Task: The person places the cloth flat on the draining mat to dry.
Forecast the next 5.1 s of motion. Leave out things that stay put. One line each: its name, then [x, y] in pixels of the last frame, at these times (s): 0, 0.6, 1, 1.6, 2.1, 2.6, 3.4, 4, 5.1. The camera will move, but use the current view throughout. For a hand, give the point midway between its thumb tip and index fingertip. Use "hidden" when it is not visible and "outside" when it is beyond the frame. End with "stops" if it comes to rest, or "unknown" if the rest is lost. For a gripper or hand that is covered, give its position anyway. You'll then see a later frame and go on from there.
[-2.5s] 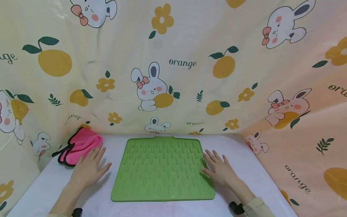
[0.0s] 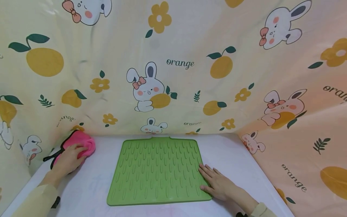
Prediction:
pink cloth with black trim: [76, 146] [81, 149] [84, 148] [104, 139] [135, 141] [158, 152] [160, 163] [160, 165] [155, 166]
left hand: [90, 154] [92, 152] [91, 145] [109, 137] [141, 140] [163, 157] [168, 175] [165, 168] [150, 161]

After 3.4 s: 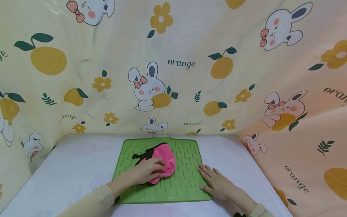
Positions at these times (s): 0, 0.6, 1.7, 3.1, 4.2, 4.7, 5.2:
pink cloth with black trim: [160, 162] [160, 165] [155, 165] [151, 164] [149, 163] [150, 160] [151, 159]
left hand: [168, 174] [165, 168] [150, 161] [141, 153] [136, 157] [147, 169] [149, 174]

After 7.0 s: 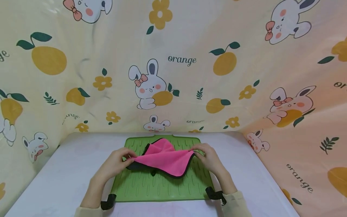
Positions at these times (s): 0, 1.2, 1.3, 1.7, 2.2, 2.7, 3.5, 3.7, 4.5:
pink cloth with black trim: [162, 159] [162, 163] [162, 163] [162, 164] [163, 164] [166, 171] stops
left hand: [139, 159] [143, 170] [142, 171] [142, 180] [141, 179] [149, 190] [143, 184] [143, 184] [146, 182]
right hand: [194, 152] [187, 176] [187, 179] [185, 189] [192, 184] [208, 180] [206, 182] stops

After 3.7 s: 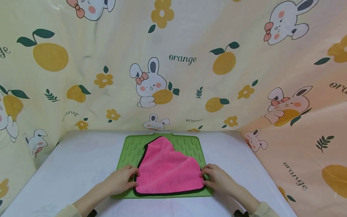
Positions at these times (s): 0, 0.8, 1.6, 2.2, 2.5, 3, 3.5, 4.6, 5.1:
left hand: [143, 182] [145, 179] [142, 179] [141, 171] [143, 158] [149, 143] [156, 146] [146, 145] [140, 151]
right hand: [204, 180] [203, 180] [202, 182] [203, 174] [199, 161] [186, 150] [175, 148] [168, 141] [158, 164]

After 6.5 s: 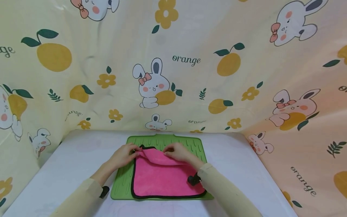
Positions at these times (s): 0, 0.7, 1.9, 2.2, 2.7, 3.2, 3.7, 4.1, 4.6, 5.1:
pink cloth with black trim: [165, 172] [167, 168] [168, 168] [168, 168] [167, 168] [168, 167] stops
left hand: [144, 153] [144, 150] [145, 144] [146, 146] [146, 147] [146, 146] [144, 142] [145, 139] [147, 142] [147, 143]
right hand: [167, 153] [180, 140] [190, 143] [189, 148] [190, 148] [195, 143] [192, 142] [194, 140] [197, 144] [197, 145]

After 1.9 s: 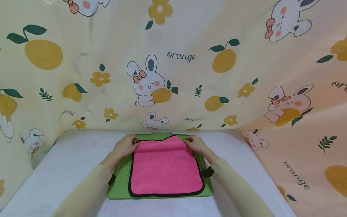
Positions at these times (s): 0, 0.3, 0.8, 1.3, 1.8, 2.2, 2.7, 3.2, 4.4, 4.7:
left hand: [142, 143] [142, 144] [143, 146] [142, 145] [140, 141] [141, 137] [143, 141] [143, 141] [140, 194] [140, 194]
right hand: [187, 140] [186, 145] [187, 146] [192, 140] [189, 140] [191, 137] [194, 142] [194, 143] [194, 183] [193, 183]

